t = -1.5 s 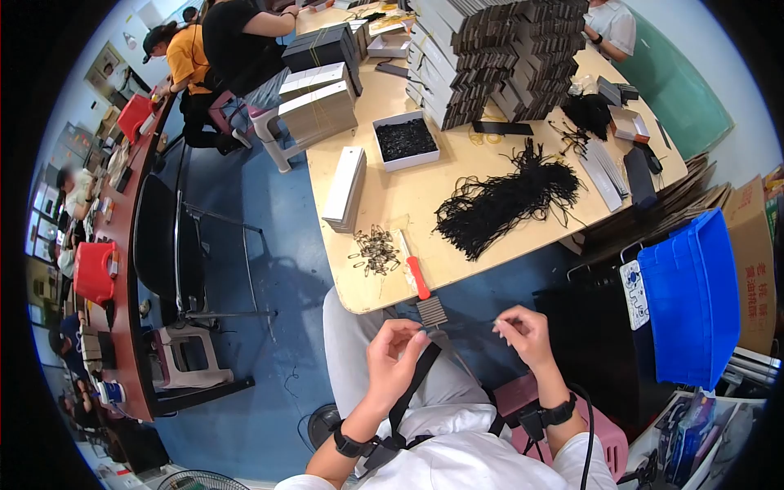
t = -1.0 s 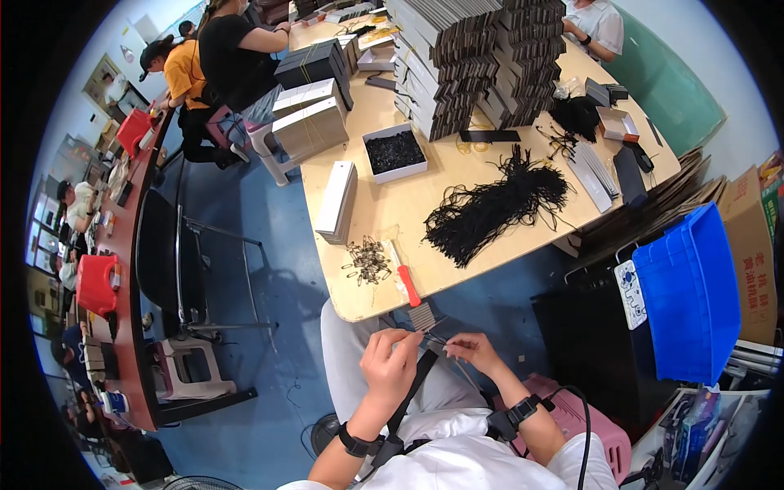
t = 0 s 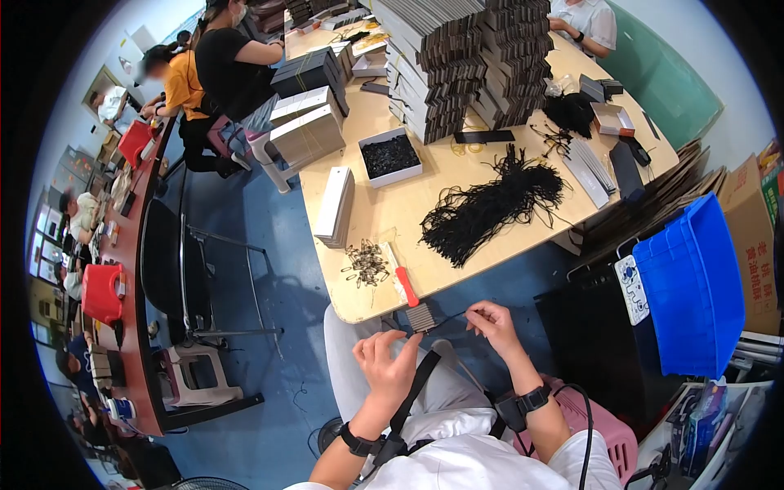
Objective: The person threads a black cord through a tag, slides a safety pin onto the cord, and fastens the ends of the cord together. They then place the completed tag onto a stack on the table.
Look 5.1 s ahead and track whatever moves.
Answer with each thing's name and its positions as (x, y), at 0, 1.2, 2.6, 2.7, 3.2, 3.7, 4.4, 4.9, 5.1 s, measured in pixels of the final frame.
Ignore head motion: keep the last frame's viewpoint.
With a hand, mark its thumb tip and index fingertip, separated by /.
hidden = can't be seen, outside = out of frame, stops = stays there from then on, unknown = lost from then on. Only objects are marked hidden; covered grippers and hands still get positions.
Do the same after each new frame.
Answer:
grey paper tag: hidden hidden hidden hidden hidden (435, 334) (449, 355) (463, 361) (456, 363)
black cord: (446, 321) (440, 332) (452, 318) (448, 323) (435, 343) (441, 353) (440, 352) (449, 359) (450, 363)
left hand: (408, 346)/(418, 336) (413, 342)/(417, 332) (411, 338)/(411, 333) (410, 339)/(413, 334) (414, 340)/(419, 332) (421, 345)/(422, 340) (423, 343)/(422, 338) (440, 367)/(441, 362) (444, 370)/(446, 365)
right hand: (468, 314)/(466, 316) (463, 337)/(461, 339) (479, 307)/(479, 306) (473, 316)/(472, 316) (449, 363)/(447, 360) (453, 369)/(452, 364) (460, 368)/(457, 365) (472, 371)/(473, 365) (463, 371)/(469, 365)

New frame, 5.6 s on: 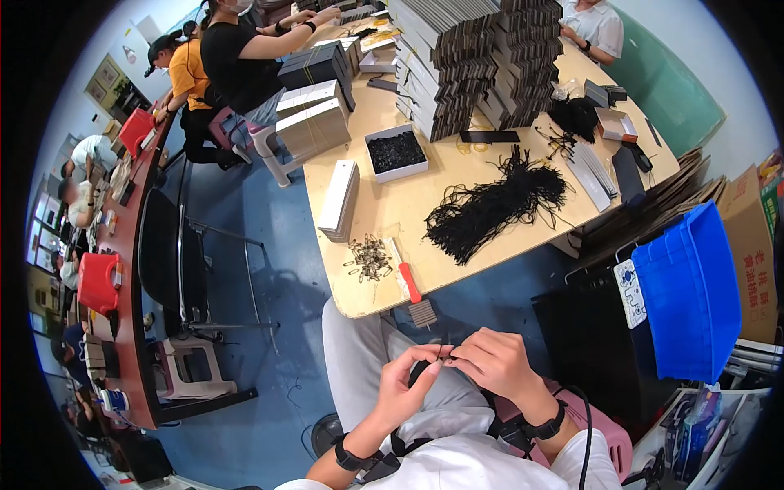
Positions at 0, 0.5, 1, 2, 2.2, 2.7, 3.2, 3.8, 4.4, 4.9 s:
grey paper tag: (443, 348) (458, 358) (429, 357) (461, 313) (478, 213) (590, 174) hidden hidden hidden hidden
black cord: (442, 359) (450, 363) (438, 377) (386, 287) (438, 195) (559, 145) hidden hidden hidden hidden
black cord: hidden hidden hidden hidden hidden hidden (425, 235) (395, 248) (375, 297) (390, 305)
small safety pin: hidden hidden hidden hidden hidden hidden hidden (343, 269) (353, 294) (383, 307)
left hand: (437, 365)/(439, 362) (441, 369)/(447, 361) (429, 382)/(439, 374) (353, 288)/(348, 276) (342, 299)/(338, 279) (356, 318)/(354, 307) (363, 298)/(362, 287) (342, 280)/(338, 268) (348, 290)/(344, 289) (381, 316)/(370, 311)
right hand: (453, 361)/(464, 356) (446, 363)/(457, 351) (438, 382)/(437, 350) (473, 323)/(476, 304) (506, 230)/(503, 214) (596, 196)/(602, 191) (433, 237)/(432, 227) (401, 253)/(402, 249) (386, 305)/(377, 291) (393, 301)/(396, 283)

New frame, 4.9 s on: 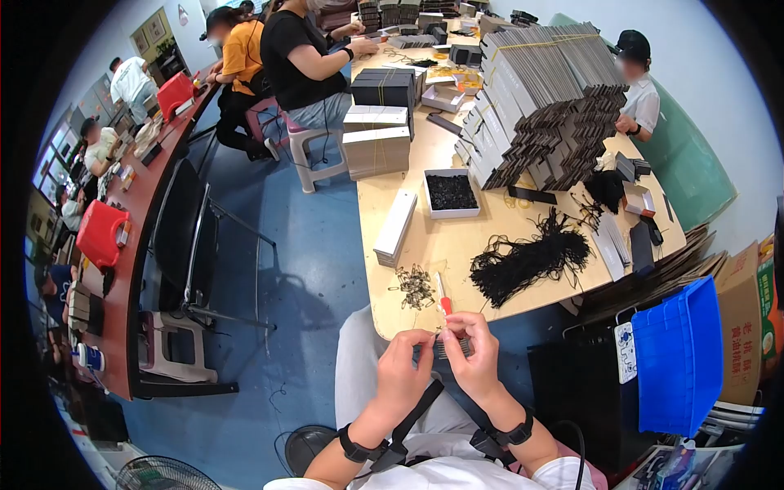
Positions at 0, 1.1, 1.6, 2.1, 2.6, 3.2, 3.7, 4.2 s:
black cord: (441, 334) (447, 350) (449, 349) (424, 327) (460, 352) (471, 394) (454, 382) (460, 373)
small safety pin: (435, 336) (443, 350) (446, 350) (379, 321) (458, 364) hidden hidden hidden
left hand: (430, 343)/(424, 337) (439, 354)/(438, 351) (443, 352)/(443, 347) (379, 323)/(380, 325) (457, 365)/(461, 363) (464, 404)/(466, 403) (452, 383)/(451, 379) (445, 373)/(443, 370)
right hand: (444, 332)/(451, 316) (452, 345)/(454, 336) (452, 352)/(456, 344) (537, 346)/(526, 346) (465, 376)/(467, 373) (479, 375)/(472, 362) (453, 386)/(458, 379) (467, 382)/(473, 373)

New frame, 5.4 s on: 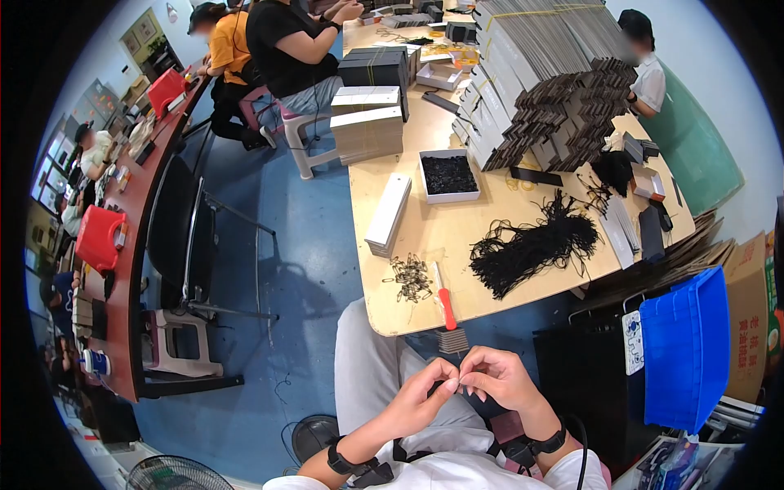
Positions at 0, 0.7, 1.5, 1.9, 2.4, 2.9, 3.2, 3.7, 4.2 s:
black cord: (459, 383) (445, 376) (446, 382) (447, 385) (435, 371) (435, 366) (437, 365) (444, 360) (445, 361)
left hand: (457, 381)/(458, 382) (448, 367)/(455, 363) (442, 383)/(447, 383) (442, 387)/(444, 388) (445, 372)/(447, 364) (440, 361)/(438, 355) (440, 366)/(439, 357) (442, 365)/(447, 364) (446, 364)/(450, 359)
right hand: (461, 379)/(461, 375) (460, 367)/(463, 368) (456, 377)/(457, 377) (452, 385)/(462, 374) (455, 378)/(456, 365) (456, 363)/(460, 357) (457, 363)/(460, 357) (460, 368)/(459, 358) (466, 367)/(463, 355)

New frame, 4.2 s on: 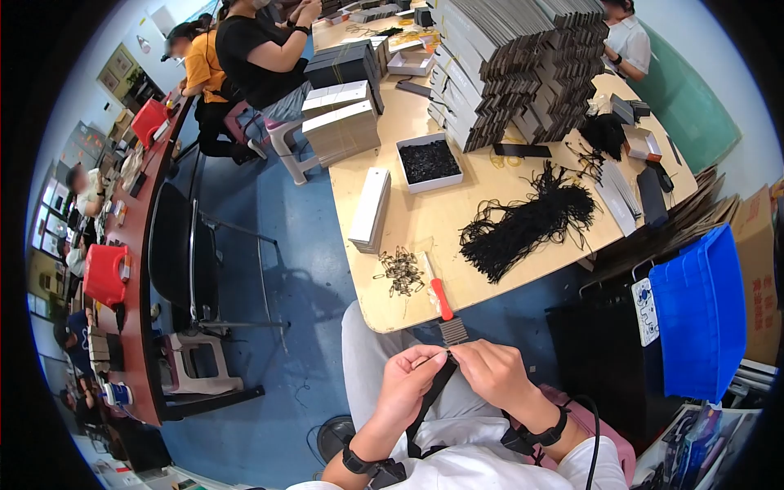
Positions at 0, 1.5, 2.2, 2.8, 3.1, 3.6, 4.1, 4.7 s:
black cord: (441, 354) (468, 384) (471, 371) (468, 372) (469, 367) (467, 344) (465, 353) (465, 357)
left hand: (441, 356)/(446, 351) (445, 382)/(450, 369) (426, 359)/(427, 351) (417, 359)/(423, 343) (421, 357)/(424, 338) (444, 350)/(449, 344) (451, 351)/(453, 347) (452, 355)/(454, 350)
right hand: (464, 358)/(458, 346) (489, 387)/(488, 380) (506, 376)/(508, 372) (505, 380)/(507, 376) (512, 377)/(512, 374) (483, 346)/(482, 345) (474, 362)/(472, 362) (475, 371)/(474, 368)

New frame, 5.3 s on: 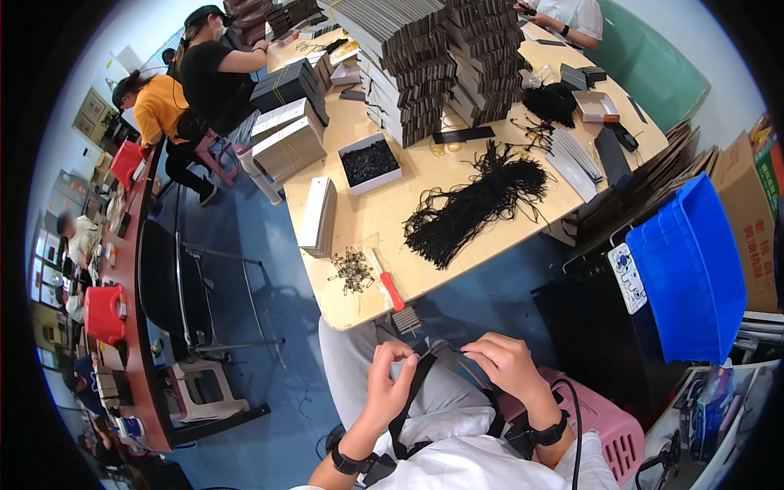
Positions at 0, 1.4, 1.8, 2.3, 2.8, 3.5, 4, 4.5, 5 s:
grey paper tag: (469, 367) (418, 362) (431, 373) (441, 338) (498, 168) (568, 167) hidden hidden hidden
black cord: (441, 353) (430, 363) (401, 356) (369, 324) (455, 160) (536, 139) hidden hidden hidden
black cord: hidden hidden hidden hidden hidden hidden (550, 197) (396, 251) (363, 298)
small safety pin: hidden hidden hidden hidden hidden hidden (321, 279) (324, 284) (362, 306)
left hand: (414, 358)/(411, 356) (426, 368)/(420, 360) (384, 338)/(377, 337) (327, 315)/(326, 313) (350, 331)/(341, 303) (356, 334)/(354, 322) (321, 294)/(316, 282) (321, 288)/(318, 288) (358, 308)/(353, 306)
right hand: (469, 355)/(469, 348) (413, 385)/(407, 344) (421, 382)/(414, 355) (446, 352)/(447, 325) (517, 180)/(521, 171) (564, 192)/(572, 189) (596, 197)/(595, 188) (413, 262)/(401, 251) (378, 304)/(366, 299)

